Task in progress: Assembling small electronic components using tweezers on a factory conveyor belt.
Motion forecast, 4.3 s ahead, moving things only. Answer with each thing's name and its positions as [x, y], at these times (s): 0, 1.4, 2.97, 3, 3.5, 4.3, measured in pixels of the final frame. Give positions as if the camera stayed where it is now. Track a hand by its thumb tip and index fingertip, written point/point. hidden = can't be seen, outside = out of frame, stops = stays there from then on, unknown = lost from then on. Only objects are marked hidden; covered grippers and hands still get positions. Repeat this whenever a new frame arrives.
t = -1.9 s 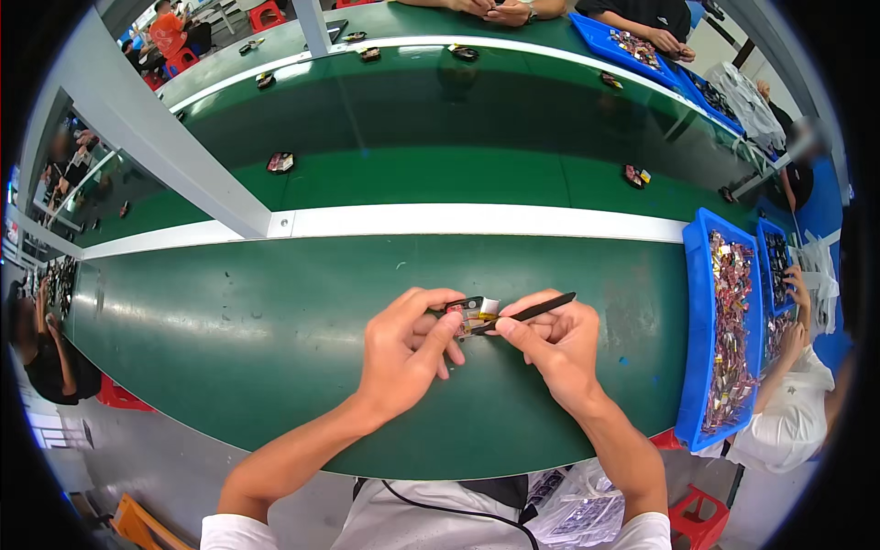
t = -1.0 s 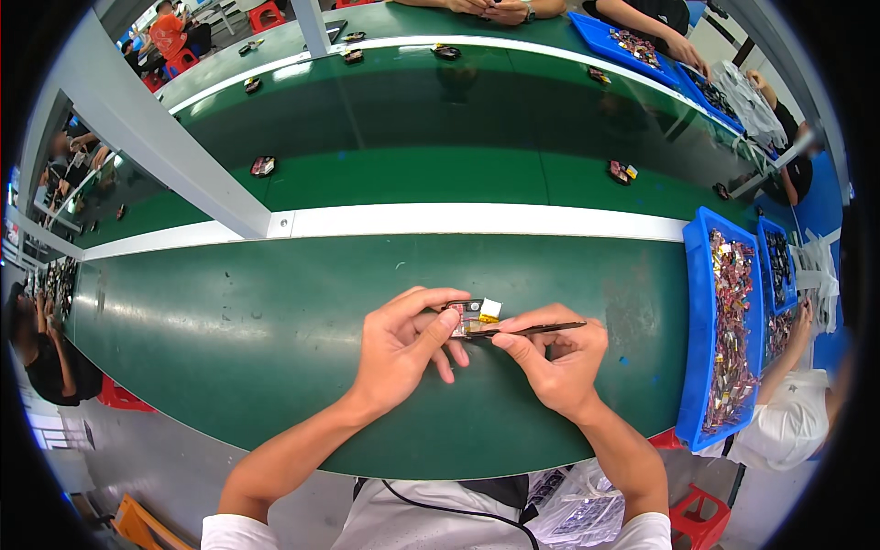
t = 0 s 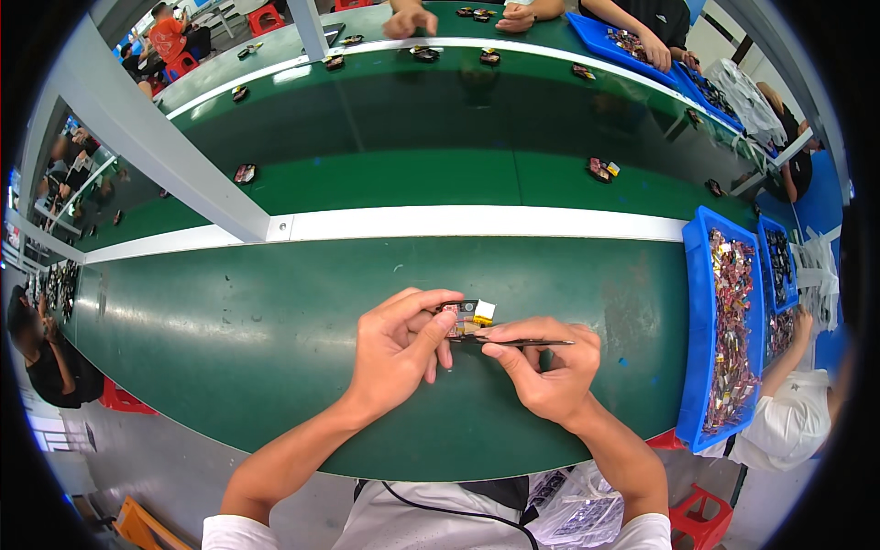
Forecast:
black tweezers: [520, 342] [515, 322] [521, 319] [521, 318] [527, 313] [531, 313]
small black electronic module with battery: [465, 319] [389, 174] [334, 158] stops
small black electronic module with battery: [601, 169] [601, 169] [486, 283] [480, 287] [466, 305] [480, 311]
left hand: [451, 315]/[462, 300] [378, 176]/[375, 170] [459, 264]/[450, 262] [456, 275]/[445, 268] [449, 298]/[447, 289] [462, 309]/[460, 298]
right hand: [490, 342]/[498, 335] [499, 316]/[506, 312] [496, 328]/[502, 316] [495, 328]/[500, 317] [510, 322]/[515, 306] [510, 320]/[517, 307]

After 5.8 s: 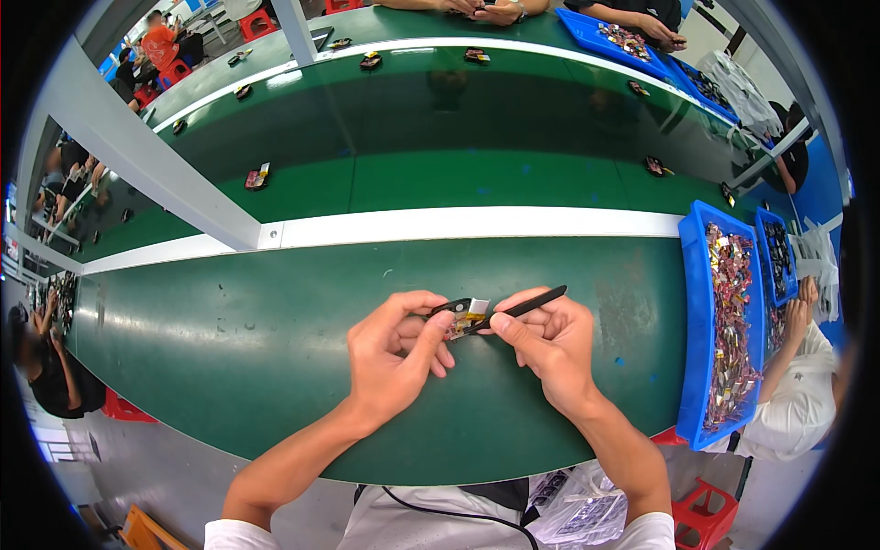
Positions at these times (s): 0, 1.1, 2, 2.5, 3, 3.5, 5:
black tweezers: [517, 309] [529, 331] [524, 344] [519, 352] [510, 343] [511, 366] [482, 351]
left hand: [445, 317]/[443, 303] [449, 318]/[461, 295] [443, 317]/[452, 286] [439, 314]/[452, 295] [432, 312]/[448, 294] [439, 318]/[454, 300] [436, 121]/[425, 123]
right hand: [497, 318]/[498, 308] [496, 335]/[506, 327] [492, 339]/[499, 331] [487, 345]/[490, 340] [483, 345]/[491, 335] [480, 358]/[480, 351] [472, 344]/[476, 339]

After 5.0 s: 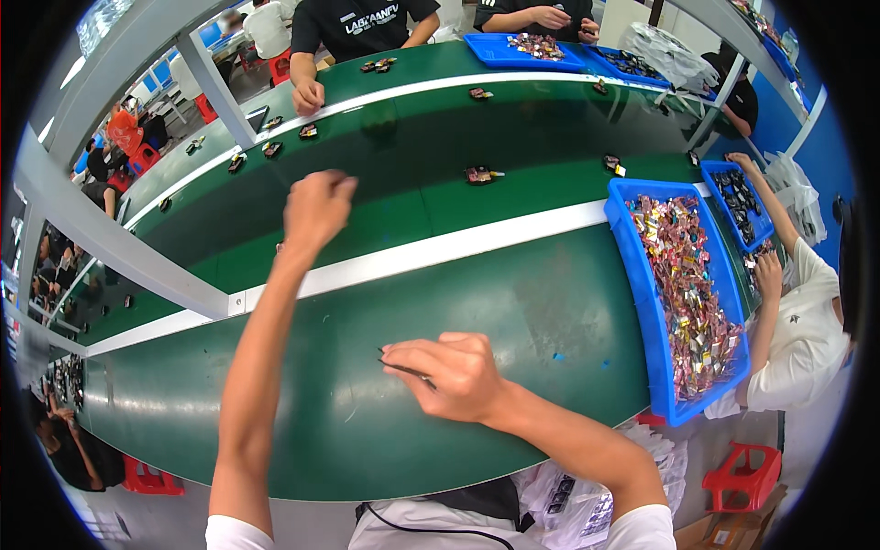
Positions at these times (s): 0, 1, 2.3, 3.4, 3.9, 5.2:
black tweezers: [408, 370] [415, 356] [443, 329] [449, 349] [452, 355] [451, 378]
small black electronic module with battery: [480, 175] [364, 294] [385, 347] [392, 349] [392, 348] [400, 351]
left hand: [350, 181]/[344, 184] [359, 283]/[365, 282] [390, 354]/[391, 332] [384, 346]/[401, 332] [383, 346]/[399, 328] [392, 351]/[403, 331]
right hand: [400, 366]/[398, 361] [400, 363]/[401, 355] [427, 343]/[429, 333] [426, 357]/[431, 349] [426, 361]/[430, 353] [426, 373]/[420, 370]

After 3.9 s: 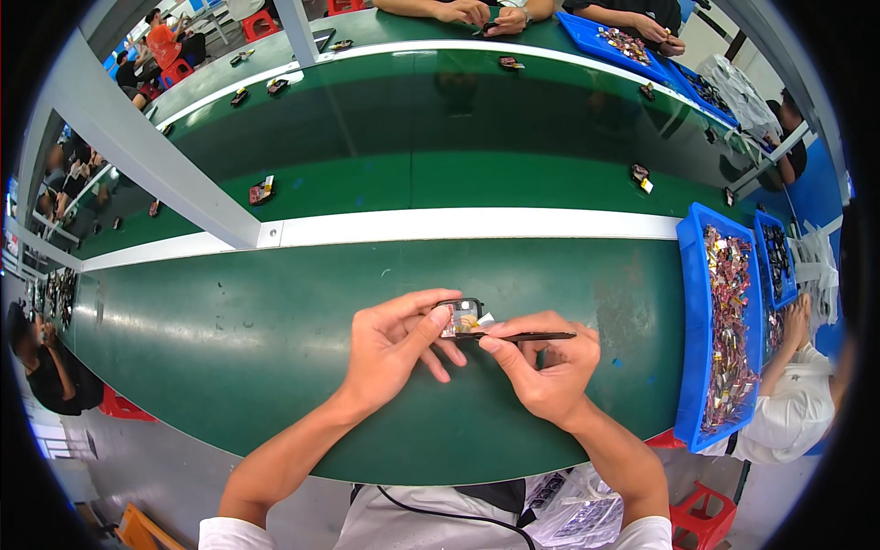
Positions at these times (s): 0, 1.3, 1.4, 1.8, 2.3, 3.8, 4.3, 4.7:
black tweezers: [520, 337] [514, 361] [506, 369] [491, 367] [491, 331] [493, 331] [503, 330] [516, 322]
small black electronic module with battery: [461, 318] [462, 320] [461, 321] [458, 323] [324, 160] [274, 181] stops
small black electronic module with battery: [641, 176] [641, 176] [641, 176] [641, 176] [641, 176] [602, 174] [459, 288] [441, 323]
left hand: [445, 312]/[459, 293] [451, 318]/[463, 298] [455, 325]/[463, 300] [450, 318]/[454, 304] [315, 152]/[307, 139] [557, 162]/[551, 162] [418, 266]/[409, 264] [431, 306]/[420, 304]
right hand: [488, 337]/[497, 330] [485, 350]/[484, 347] [486, 357]/[483, 354] [476, 354]/[471, 352] [478, 326]/[486, 319] [482, 332]/[486, 324] [481, 337]/[485, 329] [494, 334]/[496, 319]

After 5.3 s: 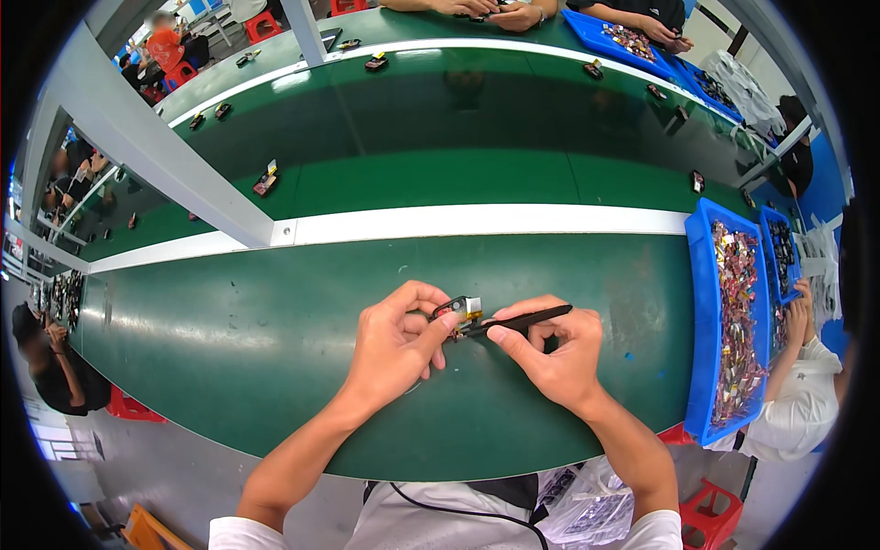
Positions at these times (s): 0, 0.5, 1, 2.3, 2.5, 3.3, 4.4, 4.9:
black tweezers: [517, 322] [516, 323] [520, 314] [523, 317] [528, 319] [528, 338] [524, 340] [515, 342]
left hand: [452, 318]/[447, 306] [452, 319]/[448, 306] [455, 319]/[454, 308] [457, 319]/[460, 311] [456, 312]/[463, 305] stops
right hand: [498, 327]/[503, 314] [494, 330]/[501, 316] [498, 325]/[501, 315] [499, 328]/[503, 318] [502, 327]/[504, 317] [500, 339]/[507, 331] [498, 341]/[502, 336] [495, 343]/[501, 335]

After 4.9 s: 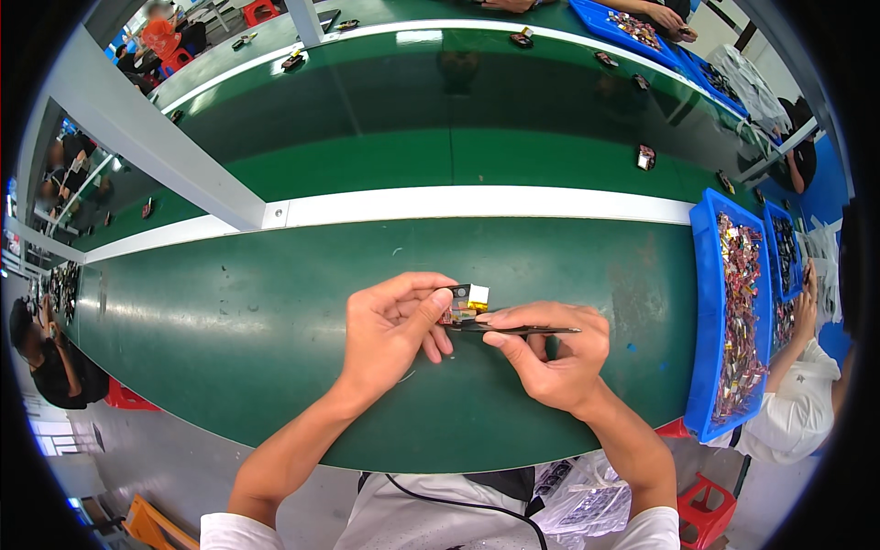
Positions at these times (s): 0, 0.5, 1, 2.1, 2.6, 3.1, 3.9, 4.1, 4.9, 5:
black tweezers: [514, 330] [516, 334] [521, 350] [555, 288] [509, 311] [505, 315] [549, 282] [539, 293] stops
small black electronic module with battery: [467, 310] [466, 310] [467, 315] [410, 174] [327, 149] stops
small black electronic module with battery: [645, 157] [645, 157] [645, 157] [645, 157] [645, 157] [647, 161] [480, 296] stops
right hand: [494, 331]/[500, 323] [491, 334]/[495, 327] [491, 341]/[489, 342] [531, 290]/[540, 279] [493, 308]/[503, 304] [491, 311]/[501, 305] [524, 287]/[531, 277] [512, 298]/[519, 286] stops

